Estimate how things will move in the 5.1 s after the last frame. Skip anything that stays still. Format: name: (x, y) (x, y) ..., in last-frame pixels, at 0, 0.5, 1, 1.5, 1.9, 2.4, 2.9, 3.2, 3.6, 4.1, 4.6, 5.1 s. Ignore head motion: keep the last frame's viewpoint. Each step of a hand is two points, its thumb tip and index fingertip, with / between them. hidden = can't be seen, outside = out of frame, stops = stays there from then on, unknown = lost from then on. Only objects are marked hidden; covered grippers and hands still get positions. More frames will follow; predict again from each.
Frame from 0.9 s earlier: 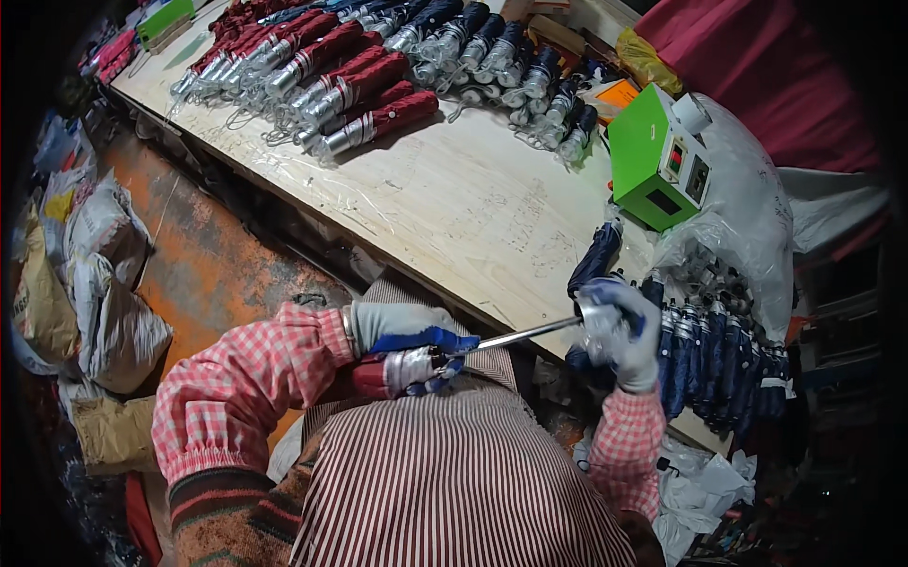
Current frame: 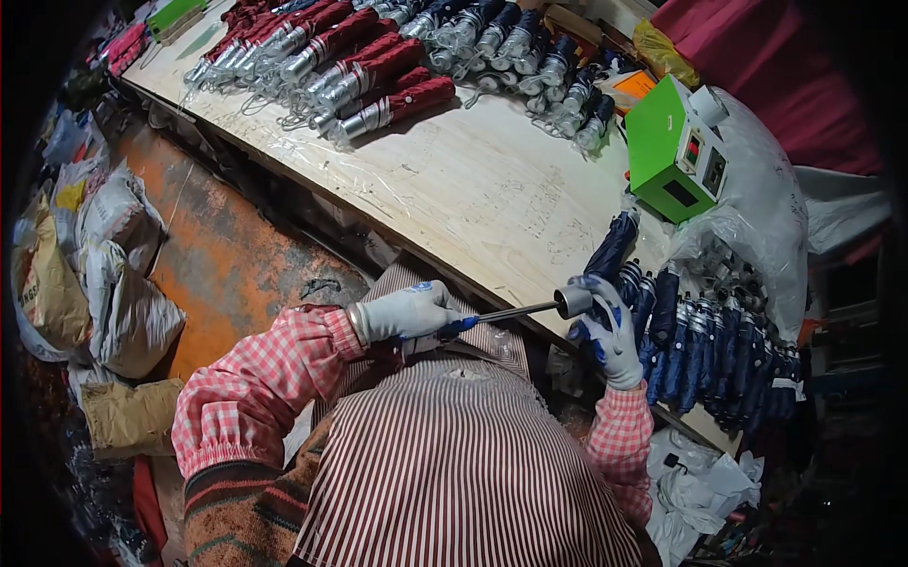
red folding umbrella with silver handle: (418, 337) (420, 352) (418, 350) (422, 328) (421, 351) (425, 334) (420, 322) (420, 322) (426, 325) (438, 362) (423, 315) (442, 309)
left hand: (469, 332)/(448, 335) (473, 339)/(450, 354) (464, 345)/(458, 342) (463, 334)/(449, 335) (468, 353)/(448, 366) (479, 342)/(454, 356) (472, 336)/(455, 341) (464, 331)/(440, 333) (476, 335)/(444, 338) (490, 339)/(478, 366) (485, 340)/(463, 365) (491, 329)/(468, 335)
right hand: (582, 308)/(574, 297) (580, 330)/(587, 310) (572, 345)/(584, 319) (562, 344)/(571, 320) (574, 358)/(584, 347) (573, 343)/(584, 316) (566, 332)/(565, 311) (572, 329)/(574, 305) (569, 335)/(571, 305) (571, 325)/(586, 307) (557, 362)/(542, 328) (566, 341)/(562, 311)

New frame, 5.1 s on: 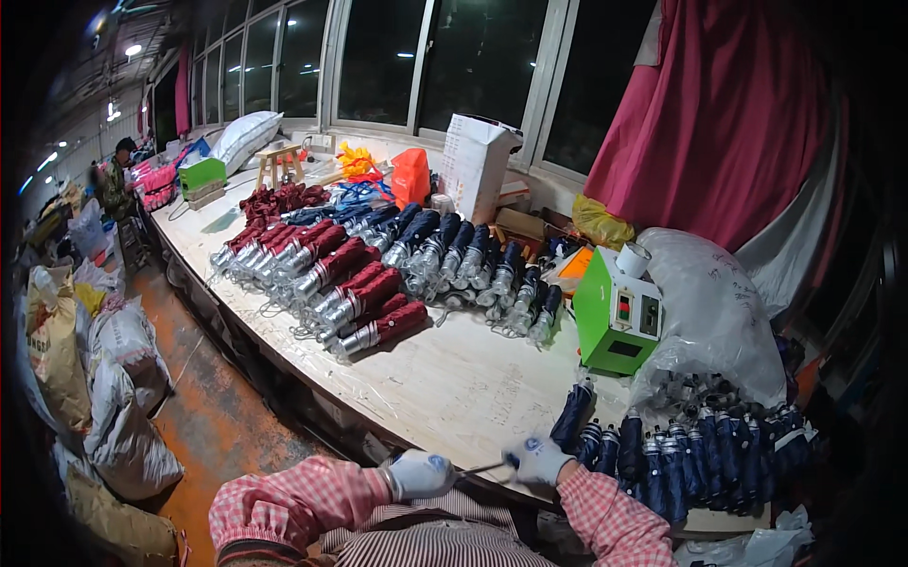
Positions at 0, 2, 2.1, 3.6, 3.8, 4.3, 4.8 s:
red folding umbrella with silver handle: (418, 479) (456, 403) (457, 401) (431, 414) (402, 460) (306, 244) hidden
left hand: (456, 490)/(439, 496) (499, 439)/(485, 411) (496, 437)/(485, 411) (453, 424)/(454, 409) (434, 449)/(450, 447) (329, 274)/(319, 258) (398, 471)/(396, 444)
right hand: (521, 493)/(514, 472) (489, 352)/(517, 350) (484, 349)/(513, 348) (438, 396)/(445, 379) (400, 455)/(405, 416) (537, 512)/(547, 488) outside

